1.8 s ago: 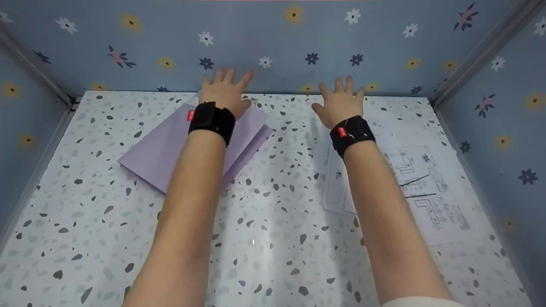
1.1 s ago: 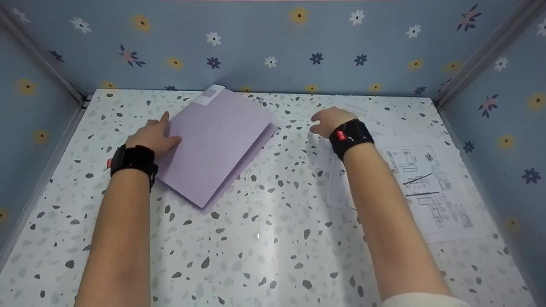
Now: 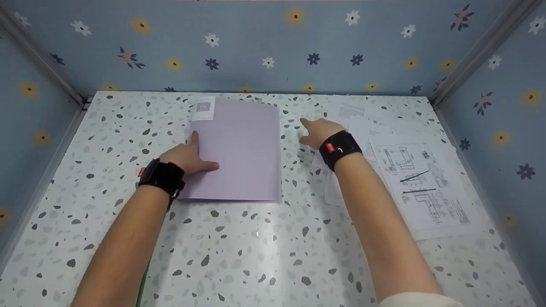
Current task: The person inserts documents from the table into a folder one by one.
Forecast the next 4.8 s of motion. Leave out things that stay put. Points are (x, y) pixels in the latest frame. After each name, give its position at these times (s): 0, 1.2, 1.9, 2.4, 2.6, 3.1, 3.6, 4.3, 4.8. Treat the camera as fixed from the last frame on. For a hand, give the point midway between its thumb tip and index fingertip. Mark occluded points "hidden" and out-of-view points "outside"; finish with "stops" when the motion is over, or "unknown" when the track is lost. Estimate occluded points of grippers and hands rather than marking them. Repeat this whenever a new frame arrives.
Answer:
lilac folder with metal clip: (234, 149) (262, 156) (264, 157) (262, 157) (263, 157) (262, 154) (260, 153) (242, 155) (218, 154)
left hand: (199, 146) (231, 154) (263, 185) (264, 188) (264, 184) (257, 176) (230, 167) (163, 153) (131, 148)
right hand: (293, 126) (292, 143) (292, 148) (297, 141) (299, 139) (297, 137) (294, 146) (294, 147) (295, 151)

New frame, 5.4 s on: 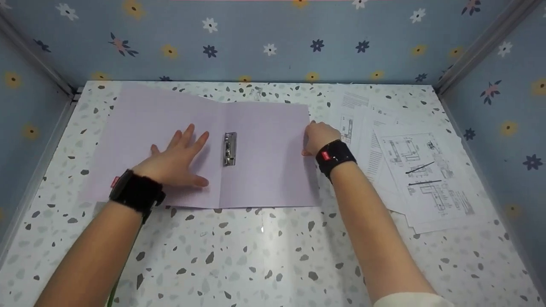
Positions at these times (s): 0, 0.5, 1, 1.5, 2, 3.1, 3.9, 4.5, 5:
left hand: (202, 155) (225, 141) (221, 147) (224, 147) (223, 148) (223, 147) (224, 146) (214, 135) (210, 140)
right hand: (299, 140) (302, 141) (299, 135) (258, 149) (225, 150) (226, 153) (229, 133) (231, 136) (235, 134)

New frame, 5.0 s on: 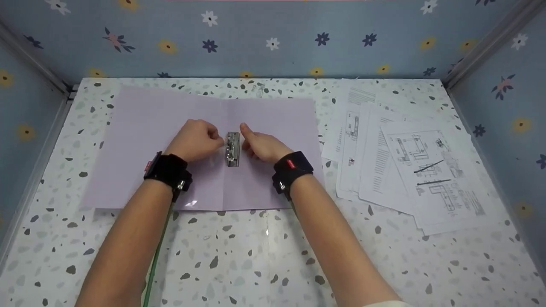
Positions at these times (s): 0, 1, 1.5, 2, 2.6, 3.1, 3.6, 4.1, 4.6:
left hand: (211, 141) (219, 130) (225, 146) (224, 147) (227, 148) (227, 147) (229, 147) stops
right hand: (238, 134) (237, 135) (236, 136) (237, 136) (238, 137) (302, 124) (449, 156) (455, 169) (465, 167)

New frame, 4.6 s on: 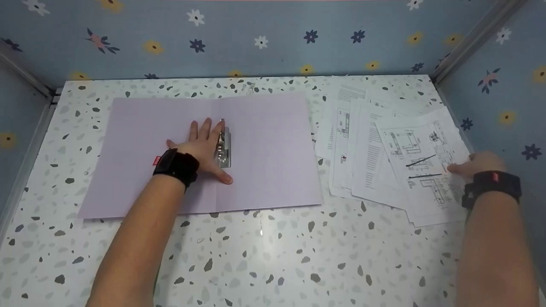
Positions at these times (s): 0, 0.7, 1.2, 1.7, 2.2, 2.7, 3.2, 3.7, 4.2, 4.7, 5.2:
technical drawing sheet with two thick black lines: (424, 165) (437, 138) (418, 115) (309, 119) (270, 144) (266, 149) stops
right hand: (454, 161) (467, 138) (443, 122) (339, 123) (299, 141) (295, 145) stops

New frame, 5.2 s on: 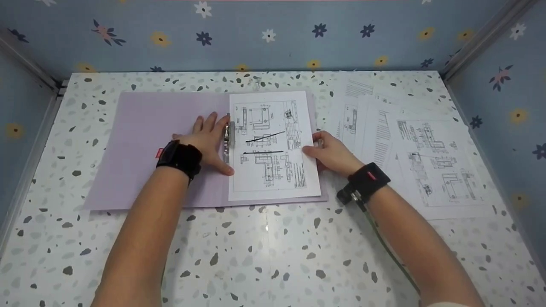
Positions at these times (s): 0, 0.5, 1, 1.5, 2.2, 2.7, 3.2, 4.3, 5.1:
right hand: (300, 141) (309, 140) (348, 131) (337, 143) (304, 146) unknown

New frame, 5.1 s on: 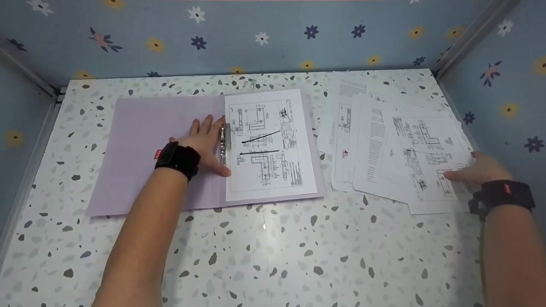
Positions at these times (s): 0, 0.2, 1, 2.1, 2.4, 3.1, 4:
white technical drawing sheet: (433, 159) (434, 158) hidden (295, 133) (281, 139) (267, 144) (267, 145)

